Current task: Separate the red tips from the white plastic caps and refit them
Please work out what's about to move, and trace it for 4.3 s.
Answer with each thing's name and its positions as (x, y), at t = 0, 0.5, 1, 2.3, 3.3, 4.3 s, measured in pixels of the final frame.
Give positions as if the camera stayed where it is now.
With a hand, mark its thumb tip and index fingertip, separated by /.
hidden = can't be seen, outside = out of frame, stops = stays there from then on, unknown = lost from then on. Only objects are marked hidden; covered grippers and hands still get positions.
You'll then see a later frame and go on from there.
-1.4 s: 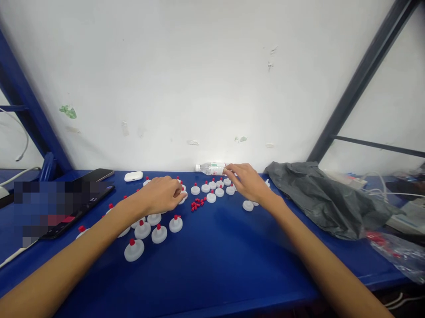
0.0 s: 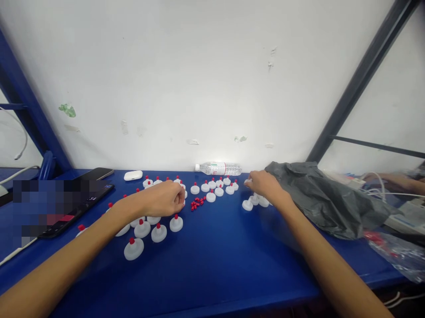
white plastic cap: (248, 183) (208, 187) (206, 190) hidden hidden hidden
white plastic cap: hidden hidden hidden hidden (251, 177) (216, 179)
left hand: (181, 207)/(179, 211) (197, 188)/(197, 188) (202, 187)/(201, 189) (193, 188)/(192, 197) (192, 198)/(189, 203) (195, 186)/(197, 185)
right hand: (248, 184)/(250, 182) (207, 191)/(206, 182) (202, 197)/(202, 187) (216, 182)/(213, 179) (251, 176)/(252, 177) (216, 185)/(212, 174)

